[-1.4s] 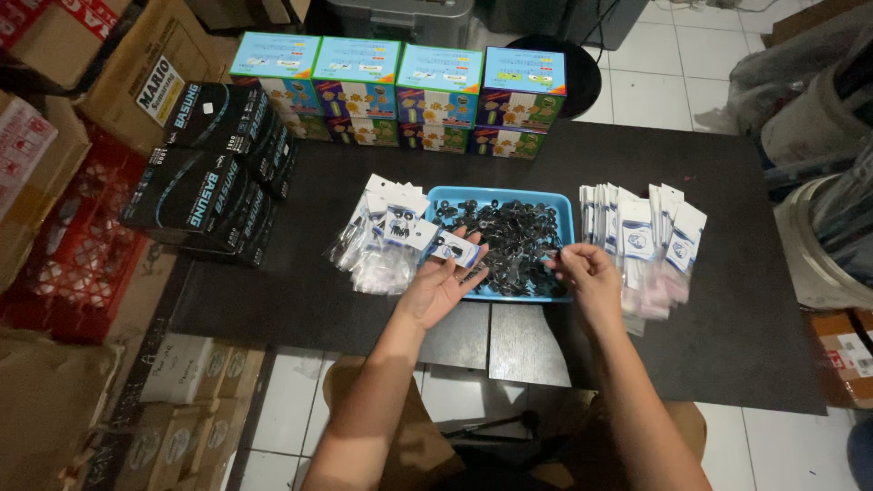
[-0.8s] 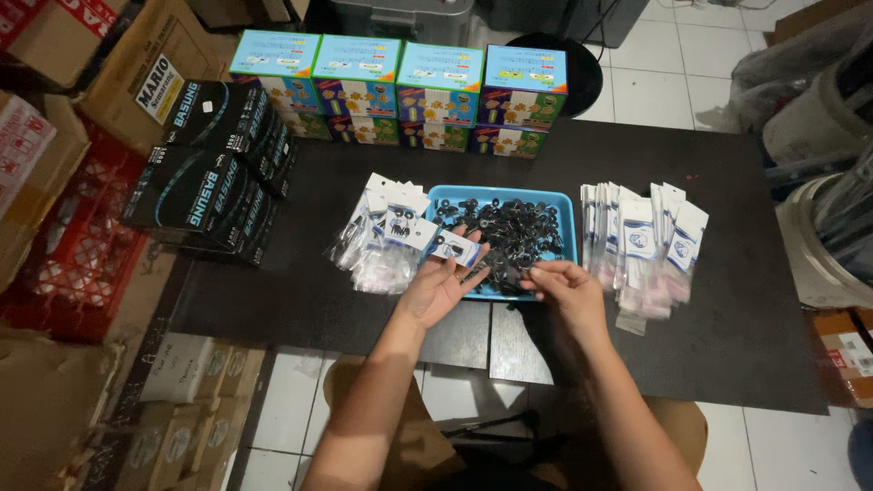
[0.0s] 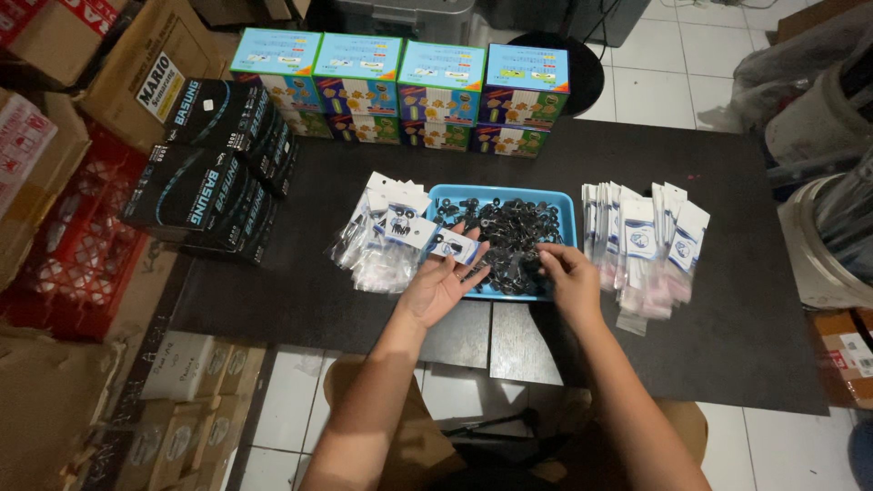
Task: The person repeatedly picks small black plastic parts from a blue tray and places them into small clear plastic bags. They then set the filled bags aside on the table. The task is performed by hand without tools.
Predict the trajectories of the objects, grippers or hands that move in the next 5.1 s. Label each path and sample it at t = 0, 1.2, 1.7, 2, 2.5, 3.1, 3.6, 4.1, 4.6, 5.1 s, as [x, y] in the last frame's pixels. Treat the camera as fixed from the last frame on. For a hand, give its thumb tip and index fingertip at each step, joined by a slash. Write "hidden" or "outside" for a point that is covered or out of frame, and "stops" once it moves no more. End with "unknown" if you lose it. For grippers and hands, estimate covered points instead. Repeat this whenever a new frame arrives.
left hand: [455, 263]/[464, 233] [459, 267]/[468, 237] [463, 272]/[471, 239] [462, 271]/[471, 239] [463, 274]/[473, 241] [464, 275]/[475, 242] [467, 276]/[479, 243] [465, 274]/[477, 241] [471, 274]/[483, 243] [471, 260]/[480, 256]
right hand: [545, 262]/[542, 254] [527, 285]/[534, 276] [499, 279]/[507, 269] [497, 283]/[502, 270] [511, 298]/[500, 273] [499, 324]/[477, 278] [493, 317]/[469, 268] [499, 316]/[474, 275] [495, 314]/[470, 266] [497, 319]/[476, 271]

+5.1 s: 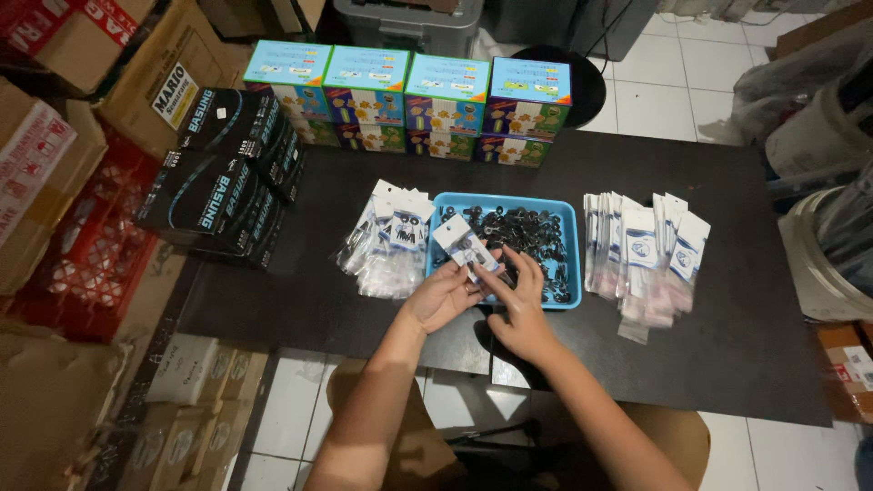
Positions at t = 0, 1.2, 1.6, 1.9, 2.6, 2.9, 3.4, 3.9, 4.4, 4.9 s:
small clear plastic bag with white and blue card: [475, 259] [402, 234] [410, 240] stops
small clear plastic bag with white and blue card: [641, 256] [641, 256] [641, 256] [641, 256] [641, 250] [637, 250] [565, 259] [496, 267] [496, 257] [492, 257]
left hand: [474, 265]/[482, 261] [405, 232]/[388, 205] [386, 238]/[386, 225] [409, 243]/[393, 220] [488, 275]/[476, 239] [509, 312]/[500, 281] [539, 308]/[540, 287] [494, 263]/[497, 250] [490, 254]/[492, 240] [505, 282]/[499, 247]
right hand: [498, 324]/[478, 276] [594, 327]/[579, 311] [594, 318]/[579, 303] [619, 288]/[620, 261] [624, 275]/[634, 260] [631, 278]/[638, 276] [580, 274]/[575, 280] [516, 293]/[536, 263] [513, 276]/[521, 273] [527, 264]/[525, 262]

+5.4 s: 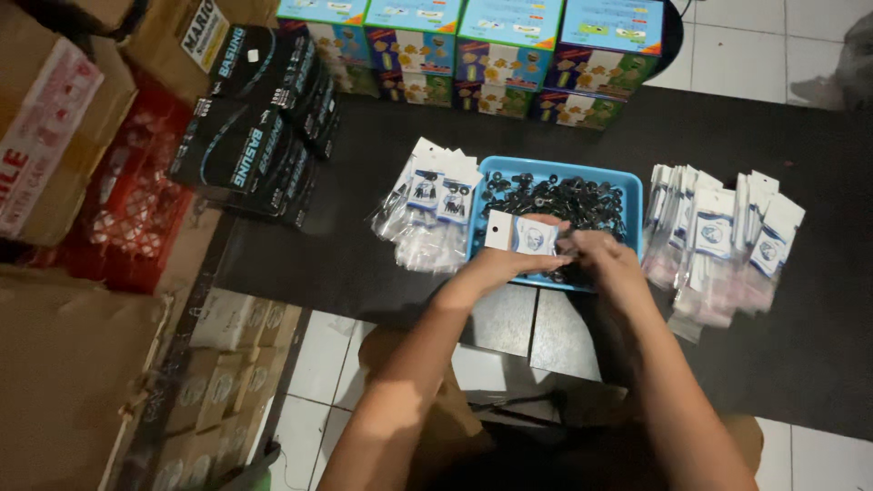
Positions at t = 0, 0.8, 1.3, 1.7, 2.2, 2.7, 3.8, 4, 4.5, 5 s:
small clear plastic bag with white and blue card: [544, 240] [546, 239] [548, 235] [537, 217] [540, 218] [538, 220] [545, 231] stops
left hand: [568, 271]/[563, 232] [567, 272]/[562, 236] [555, 260]/[557, 240] [532, 227]/[538, 214] [525, 222]/[539, 210] [525, 225]/[536, 207] [538, 245]/[549, 215] [545, 239]/[561, 232] [562, 241]/[567, 255] [546, 249]/[564, 222]
right hand: [573, 243]/[570, 251] [575, 249]/[556, 246] [586, 247]/[565, 239] [611, 254]/[614, 241] [585, 267]/[592, 255] [606, 248]/[605, 244] [607, 258]/[619, 245] [599, 264]/[613, 246] [572, 262]/[603, 236] [602, 285]/[631, 233]

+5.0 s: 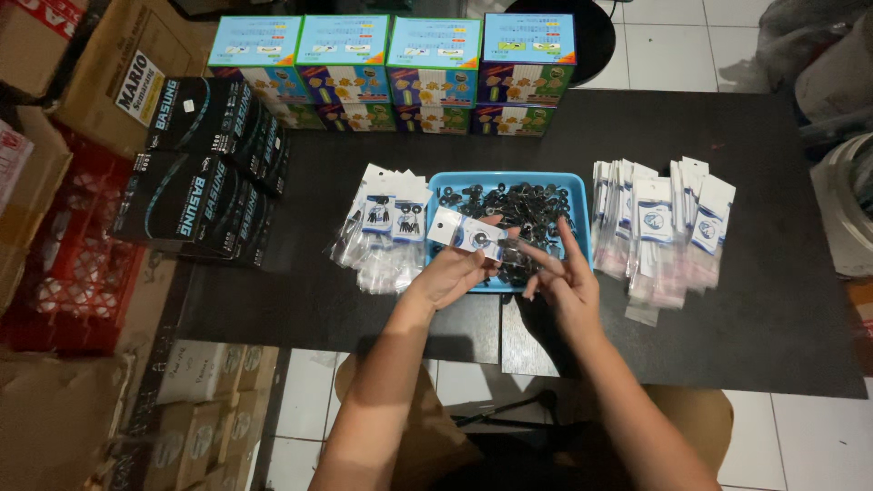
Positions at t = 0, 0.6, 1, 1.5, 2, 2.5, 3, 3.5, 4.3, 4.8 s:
right hand: [550, 282]/[568, 230] [528, 297]/[555, 228] [529, 295]/[558, 227] [568, 263]/[563, 236] [515, 269]/[517, 254] [532, 262]/[541, 252] [550, 247]/[559, 226] [551, 259]/[551, 251] [557, 259]/[559, 255] [513, 264]/[521, 254]

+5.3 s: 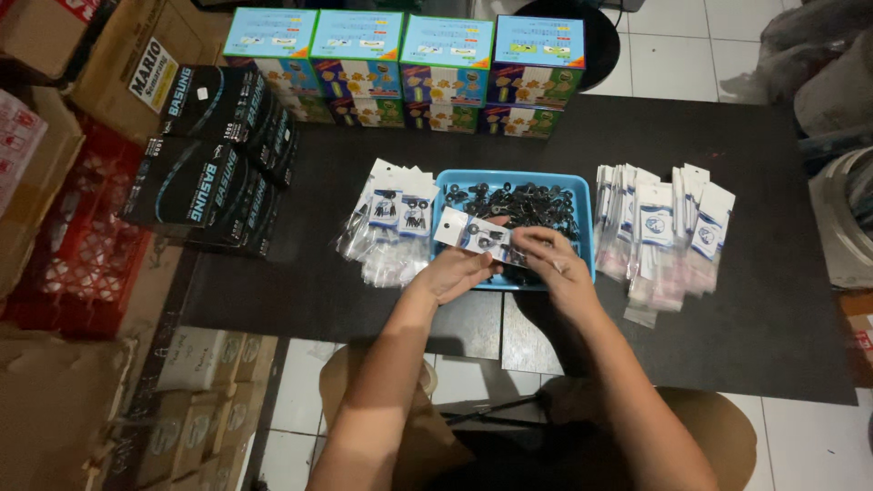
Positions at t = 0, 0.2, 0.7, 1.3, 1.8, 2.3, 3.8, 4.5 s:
small clear plastic bag with white and blue card: [495, 243] [495, 247] [495, 242] [508, 235] [406, 221] [413, 224] [403, 225] [403, 225]
left hand: [494, 259]/[505, 255] [497, 268]/[506, 236] [495, 264]/[501, 257] [497, 242]/[497, 237] [408, 230]/[380, 184] [412, 222]/[410, 203] [521, 288]/[522, 266] [523, 289]/[526, 261]
right hand: [529, 267]/[518, 247] [537, 291]/[509, 255] [535, 291]/[504, 258] [562, 294]/[538, 257] [589, 277]/[575, 256] [554, 271]/[561, 267] [688, 250]/[693, 259] [717, 244]/[717, 246]

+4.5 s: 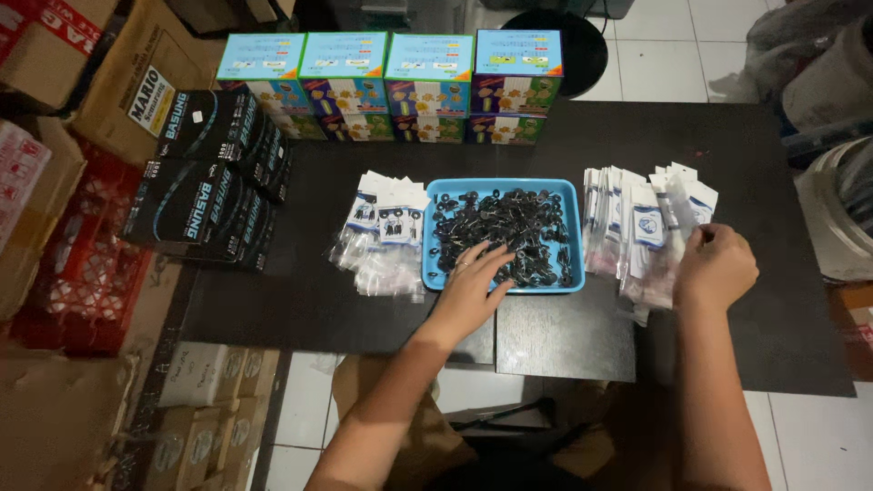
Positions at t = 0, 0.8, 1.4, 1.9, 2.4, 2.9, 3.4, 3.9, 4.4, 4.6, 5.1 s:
small clear plastic bag with white and blue card: [689, 225] [660, 233] [560, 217] [542, 217] [503, 247] [495, 247] [500, 254] [489, 251] [501, 255] stops
left hand: [513, 290]/[515, 262] [589, 365]/[601, 345] [597, 356]/[609, 364] [580, 330]/[589, 328] [501, 244]/[516, 251] [491, 246]/[502, 246] [494, 253]/[502, 243] [488, 254]/[493, 232] [509, 273]/[512, 260] [508, 279]/[511, 253] [512, 278]/[513, 250]
right hand: [706, 239]/[706, 241] [653, 248]/[667, 256] [572, 240]/[574, 235] [544, 231]/[543, 234] [507, 274]/[507, 267] [535, 260]/[542, 258] [530, 267]/[535, 267] [530, 266]/[522, 259] [546, 259]/[524, 265] [533, 269]/[525, 267] [533, 258]/[518, 259]

